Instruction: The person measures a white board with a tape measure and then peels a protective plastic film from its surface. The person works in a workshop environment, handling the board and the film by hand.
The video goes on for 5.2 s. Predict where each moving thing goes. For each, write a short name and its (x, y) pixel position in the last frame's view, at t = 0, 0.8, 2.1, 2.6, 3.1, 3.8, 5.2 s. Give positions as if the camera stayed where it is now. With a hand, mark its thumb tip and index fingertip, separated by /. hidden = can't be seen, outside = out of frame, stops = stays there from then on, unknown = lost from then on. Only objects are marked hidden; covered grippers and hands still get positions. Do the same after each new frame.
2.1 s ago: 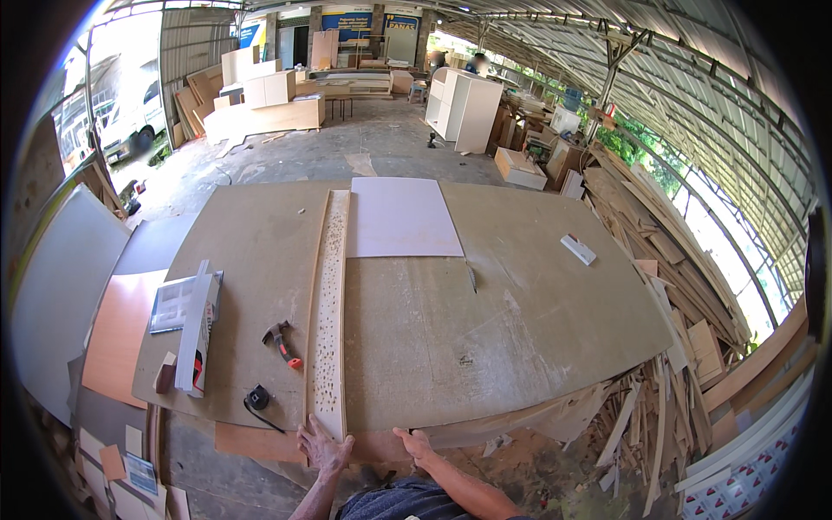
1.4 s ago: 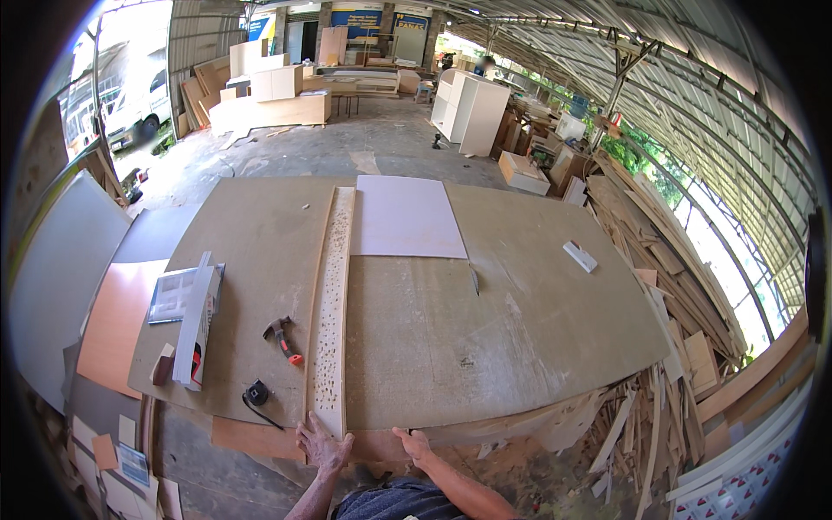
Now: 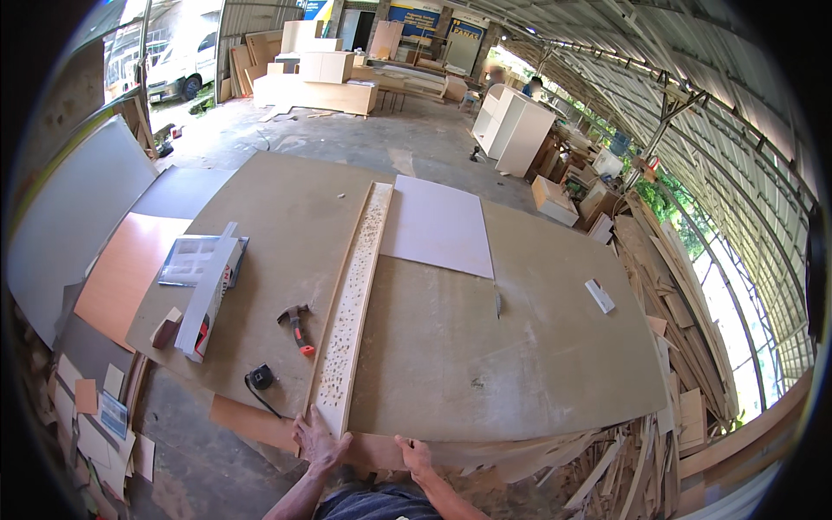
long wooden T-shaped saw fence: (351, 305) (333, 294) (330, 307) (333, 301) (331, 296) (316, 323) (337, 291)
claw hammer with red and black handle: (298, 329) (298, 329) (371, 358) (368, 340) (349, 326) (383, 349) (431, 385)
left hand: (349, 438)/(309, 408) (312, 407)/(312, 404) (310, 411)/(310, 393) (314, 411)/(312, 389) (312, 412)/(312, 393) (273, 480)/(278, 453) (321, 422)/(307, 382)
right hand: (397, 437)/(401, 448) (311, 444)/(309, 427) (368, 357)/(358, 364) (369, 330)/(361, 338) (351, 318)/(346, 328) (388, 340)/(378, 347) (429, 381)/(424, 388)

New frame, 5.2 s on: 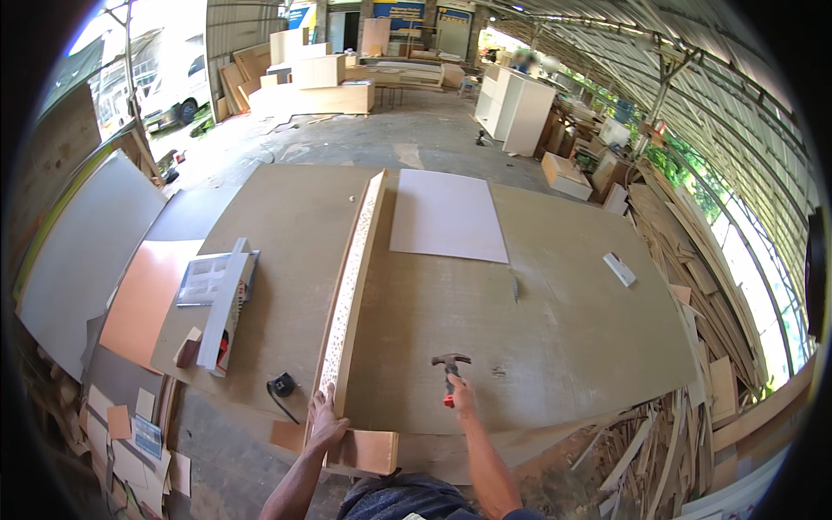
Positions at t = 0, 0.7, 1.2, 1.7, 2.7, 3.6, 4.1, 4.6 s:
long wooden T-shaped saw fence: (350, 292) (357, 307) (362, 305) (363, 289) (363, 289) (354, 297) stops
claw hammer with red and black handle: (451, 377) (507, 417) (492, 405) (502, 391) (498, 395) stops
left hand: (345, 423)/(328, 385) (360, 422)/(337, 389) (367, 420)/(346, 394) (363, 419)/(337, 391) (364, 393)/(339, 363) (432, 354)/(412, 335) stops
right hand: (449, 374)/(445, 381) (510, 417)/(501, 420) (495, 408)/(487, 413) (498, 399)/(504, 403) (489, 412)/(507, 402) (486, 263)/(516, 262) (486, 265)/(520, 257) (464, 268)/(457, 254)

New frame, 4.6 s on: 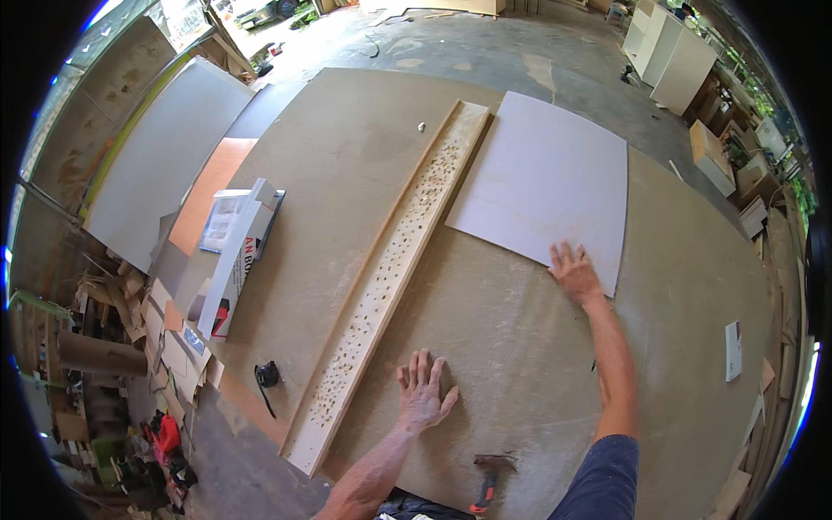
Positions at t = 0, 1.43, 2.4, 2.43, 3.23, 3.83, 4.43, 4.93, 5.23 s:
long wooden T-shaped saw fence: (391, 270) (391, 270) (391, 270) (391, 270) (391, 270) (373, 306) (382, 296) stops
white board: (549, 186) outside (623, 507) (622, 506) (622, 499) stops
black and yellow tape measure: (266, 374) (266, 374) (266, 374) (266, 374) (266, 374) (266, 374) (266, 374) (275, 355) (264, 356)
left hand: (456, 391)/(440, 360) (445, 390)/(440, 364) outside/(518, 510) outside/(517, 511) outside (345, 443)/(310, 418) (349, 425)/(310, 388) (287, 357)/(270, 334) (280, 353)/(262, 339)
right hand: (555, 268)/(553, 243) outside (538, 501)/(565, 484) (537, 504)/(565, 486) (542, 485)/(574, 464) (507, 479)/(534, 465) (482, 472)/(512, 461) (487, 476)/(508, 461) (493, 477)/(516, 461)

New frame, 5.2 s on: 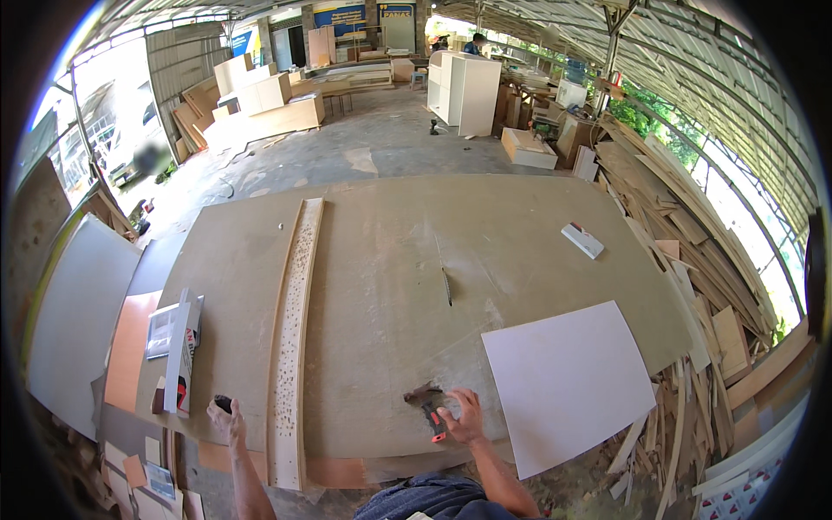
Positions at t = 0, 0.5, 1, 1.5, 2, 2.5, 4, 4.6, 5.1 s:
long wooden T-shaped saw fence: (289, 328) (289, 328) (289, 328) (289, 328) (286, 324) (288, 325) (280, 320) stops
black and yellow tape measure: (222, 404) (416, 395) (481, 370) (557, 321) (532, 302) (515, 293) (507, 291) stops
left hand: (234, 403)/(217, 399) (416, 405)/(397, 389) (384, 381)/(377, 379) (269, 336)/(270, 334) (294, 436)/(249, 413) (296, 447)/(253, 423) (288, 446)/(245, 422) (286, 446)/(243, 423) (282, 448)/(242, 423)
right hand: (434, 413)/(445, 394) (407, 417)/(402, 383) (461, 379)/(465, 363) (547, 323)/(545, 322) (529, 304)/(529, 305) (513, 295)/(514, 296) (505, 295)/(505, 294) stops

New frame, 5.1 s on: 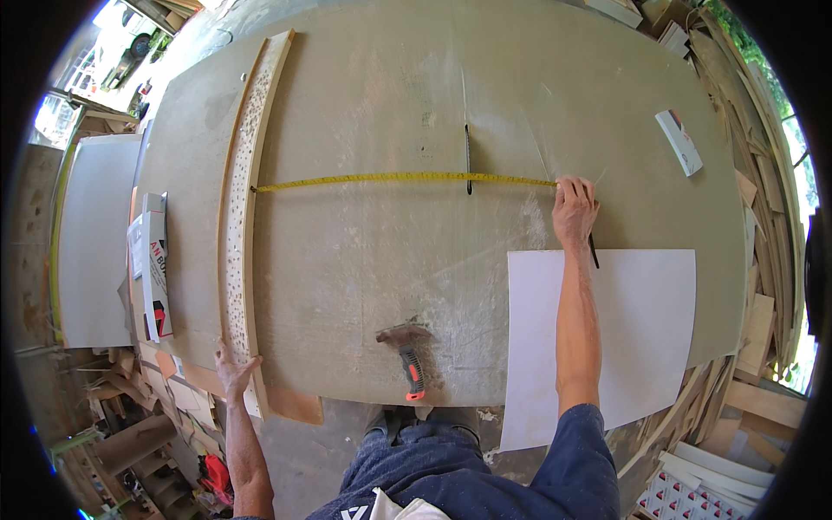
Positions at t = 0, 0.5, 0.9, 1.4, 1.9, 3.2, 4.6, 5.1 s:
long wooden T-shaped saw fence: (239, 201) (237, 198) (231, 197) (233, 196) (232, 198) (243, 194) (238, 223) (238, 225)
black and yellow tape measure: (563, 187) (564, 187) (562, 187) (563, 185) (562, 184) (538, 224) (205, 341) (205, 341)
left hand: (257, 362)/(217, 337) (252, 365)/(214, 340) (249, 366)/(213, 341) (248, 365)/(213, 341) (248, 365)/(212, 341) (265, 350)/(223, 331) (285, 340)/(242, 320) (281, 331)/(248, 300)
right hand: (561, 188)/(561, 182) (563, 191)/(561, 185) (563, 188)/(562, 183) (564, 187)/(562, 180) (564, 187)/(562, 180) (530, 223)/(529, 217) (442, 342)/(469, 339) (424, 334)/(440, 335)

